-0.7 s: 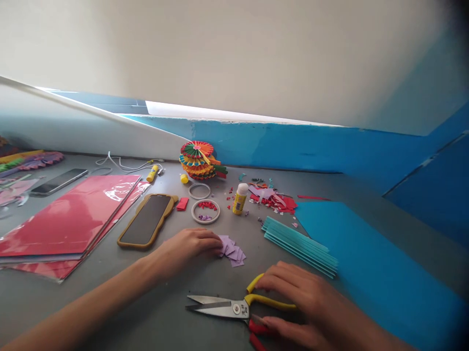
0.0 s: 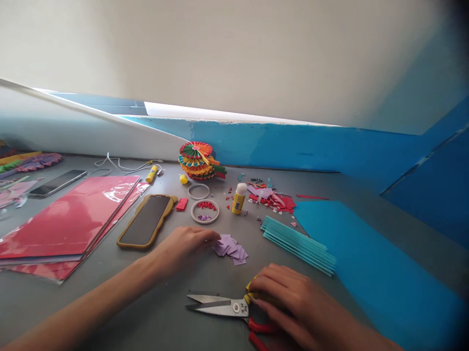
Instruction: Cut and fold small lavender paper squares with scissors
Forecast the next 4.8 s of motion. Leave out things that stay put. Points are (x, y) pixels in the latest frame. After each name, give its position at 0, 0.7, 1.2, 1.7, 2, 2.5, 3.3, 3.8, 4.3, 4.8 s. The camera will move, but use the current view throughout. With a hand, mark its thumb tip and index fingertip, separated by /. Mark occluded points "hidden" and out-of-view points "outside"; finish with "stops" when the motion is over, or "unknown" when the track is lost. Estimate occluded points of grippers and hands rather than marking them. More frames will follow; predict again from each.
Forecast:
small lavender paper square: (218, 241) (239, 276) (242, 283) (248, 300) (248, 305) (250, 308) (248, 309) (244, 280) (243, 279) (240, 279)
left hand: (214, 243)/(222, 241) (239, 268)/(244, 270) (243, 281)/(242, 279) (248, 301)/(250, 294) (249, 304)/(251, 298) (251, 309)/(249, 304) (248, 299)/(249, 308) (244, 277)/(248, 290) (244, 278)/(253, 288) (241, 271)/(246, 283)
right hand: (260, 299)/(252, 305) (267, 287)/(241, 278) (262, 282)/(251, 287) (252, 287)/(259, 311) (252, 288)/(255, 311) (258, 294)/(253, 310) (255, 293)/(252, 309) (256, 292)/(243, 286) (265, 299)/(245, 280) (270, 309)/(242, 283)

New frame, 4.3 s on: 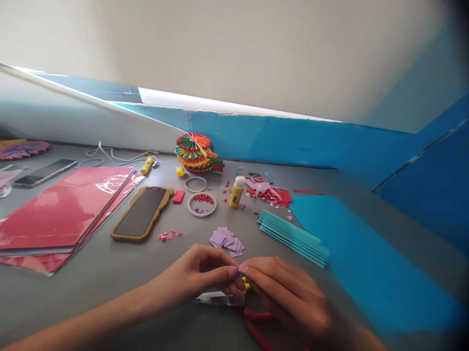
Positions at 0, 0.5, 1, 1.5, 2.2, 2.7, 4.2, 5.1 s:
small lavender paper square: (240, 270) (237, 270) (239, 268) (246, 282) (242, 267) (243, 269) (242, 269) (247, 287)
left hand: (241, 270)/(250, 279) (238, 263)/(243, 274) (241, 270)/(246, 275) (248, 281)/(250, 289) (242, 267)/(244, 271) (240, 269)/(245, 274) (241, 262)/(240, 277) (250, 287)/(251, 306)
right hand: (261, 289)/(242, 271) (266, 299)/(239, 275) (258, 287)/(240, 272) (249, 277)/(251, 299) (255, 273)/(245, 267) (260, 274)/(245, 271) (270, 277)/(253, 269) (256, 286)/(259, 310)

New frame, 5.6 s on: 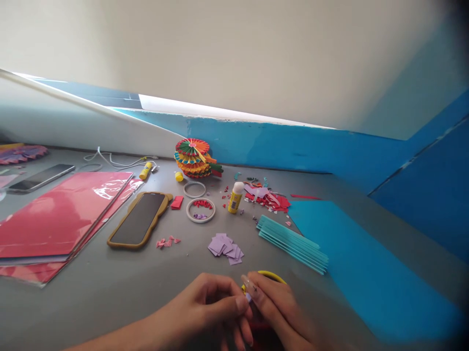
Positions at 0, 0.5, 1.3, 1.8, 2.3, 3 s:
scissors with red and yellow handles: (239, 309) (239, 309) (239, 309) (239, 309) (248, 338) (259, 281)
small lavender paper square: (248, 296) (246, 302) (251, 304) (226, 250) (214, 237) (223, 239)
left hand: (252, 294)/(252, 316) (251, 302)/(252, 318) (254, 305)/(251, 314) (229, 250)/(226, 265) (216, 232)/(214, 245) (223, 239)/(222, 254)
right hand: (263, 290)/(243, 301) (245, 290)/(253, 324) (251, 290)/(251, 308) (270, 331)/(265, 308) outside/(273, 326) (287, 336)/(253, 289)

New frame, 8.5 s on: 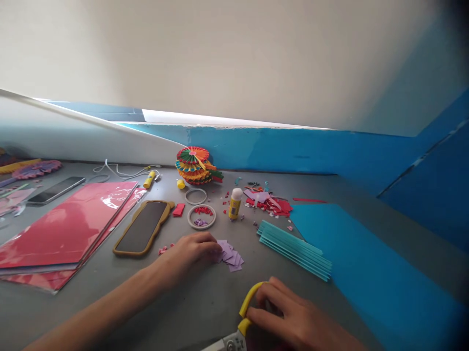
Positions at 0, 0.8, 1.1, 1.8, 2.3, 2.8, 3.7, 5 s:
small lavender paper square: hidden hidden (219, 245) (212, 237) (230, 273) (235, 282) (241, 300) (241, 302)
left hand: (219, 257)/(226, 254) (214, 256)/(223, 252) (215, 252)/(219, 252) (210, 240)/(216, 237) (230, 276)/(232, 249) (235, 280)/(240, 286) (243, 300)/(245, 303) (245, 305)/(240, 307)
right hand: (262, 349)/(249, 331) outside/(257, 350) outside/(256, 343) (249, 314)/(250, 321) (245, 280)/(230, 274) (251, 288)/(236, 288) (243, 289)/(245, 308) (243, 283)/(249, 307)

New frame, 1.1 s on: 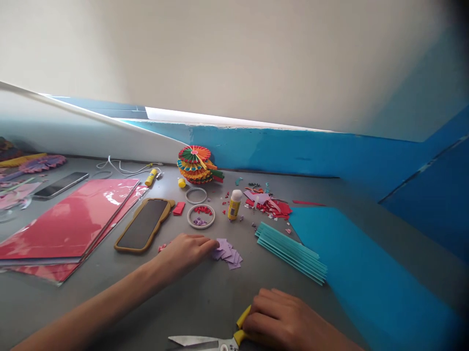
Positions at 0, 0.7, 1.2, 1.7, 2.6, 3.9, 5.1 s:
small lavender paper square: (217, 246) (211, 237) (227, 274) (231, 283) (236, 300) (237, 302) (233, 278)
left hand: (213, 252)/(217, 252) (209, 240)/(215, 238) (226, 276)/(230, 250) (231, 281)/(236, 286) (238, 301)/(241, 303) (240, 305)/(236, 307) (232, 280)/(236, 282)
right hand: outside/(250, 342) (244, 314)/(244, 321) (241, 281)/(226, 275) (246, 290)/(232, 289) (239, 289)/(240, 308) (239, 284)/(244, 307) (244, 285)/(232, 286)

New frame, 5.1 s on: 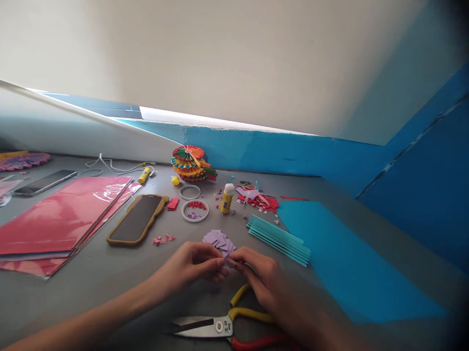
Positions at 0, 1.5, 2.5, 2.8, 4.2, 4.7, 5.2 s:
small lavender paper square: (227, 261) (230, 262) (230, 266) (229, 263) (227, 260) (233, 266) (234, 271)
left hand: (226, 261)/(229, 266) (227, 264)/(228, 267) (229, 264)/(231, 272) (228, 263)/(229, 271) (226, 260)/(225, 269) (230, 269)/(232, 282) (233, 270)/(232, 282)
right hand: (237, 266)/(226, 268) (237, 256)/(232, 270) (238, 261)/(233, 270) (238, 263)/(230, 267) (239, 269)/(232, 269) (241, 267)/(236, 283) (238, 269)/(238, 285)

